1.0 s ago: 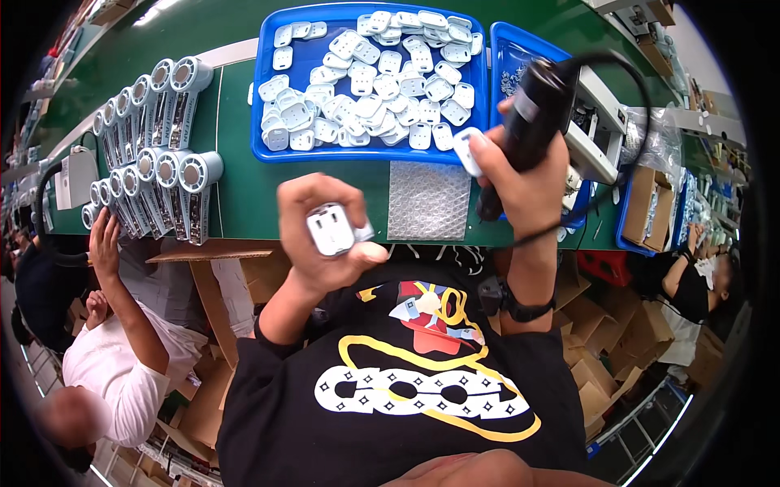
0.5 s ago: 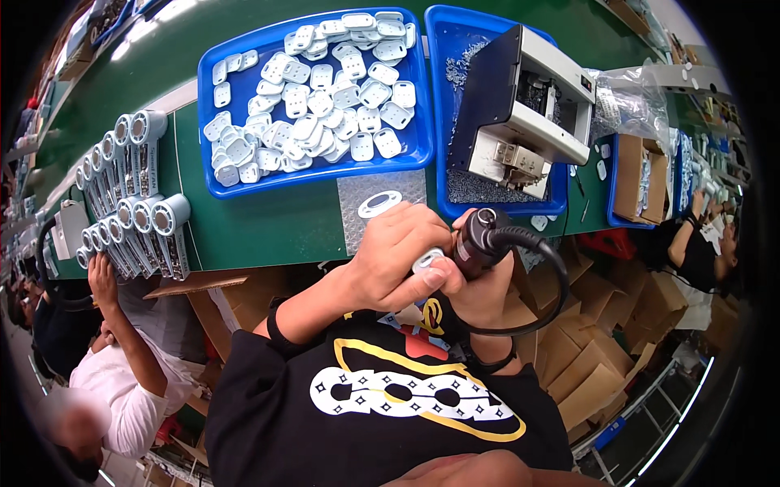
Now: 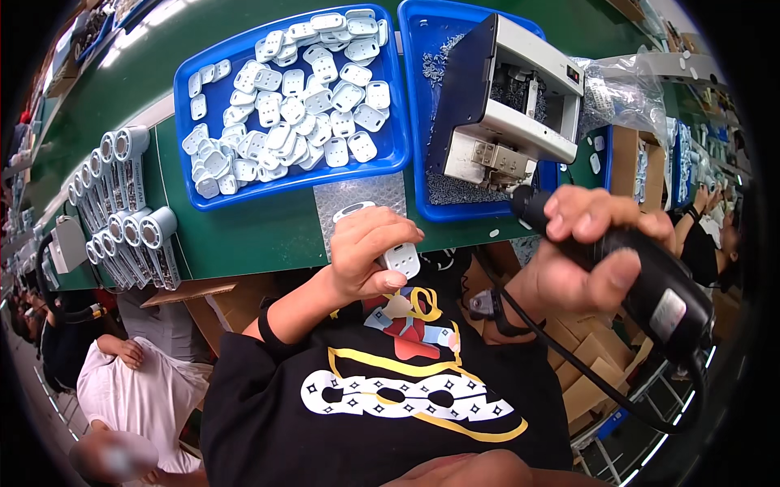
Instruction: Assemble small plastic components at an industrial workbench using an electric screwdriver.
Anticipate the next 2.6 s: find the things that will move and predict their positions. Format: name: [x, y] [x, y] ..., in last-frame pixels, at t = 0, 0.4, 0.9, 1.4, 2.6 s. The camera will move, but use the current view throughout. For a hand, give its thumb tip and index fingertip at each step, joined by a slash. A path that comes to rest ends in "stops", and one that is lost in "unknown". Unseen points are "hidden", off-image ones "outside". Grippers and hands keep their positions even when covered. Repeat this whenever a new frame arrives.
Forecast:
black electric screwdriver: [615, 262] [558, 339] [521, 333] [602, 271] [553, 345]
pale blue handheld fan body: [369, 231] [368, 227] [360, 227] [367, 226] [333, 230]
left hand: [410, 284]/[418, 239] [401, 257]/[422, 236] [410, 254]/[425, 245] [408, 254]/[428, 242] [410, 235]/[413, 230]
right hand: [633, 278]/[645, 214] [605, 396]/[662, 311] [530, 447]/[593, 334] [642, 291]/[645, 224] [592, 435]/[626, 337]

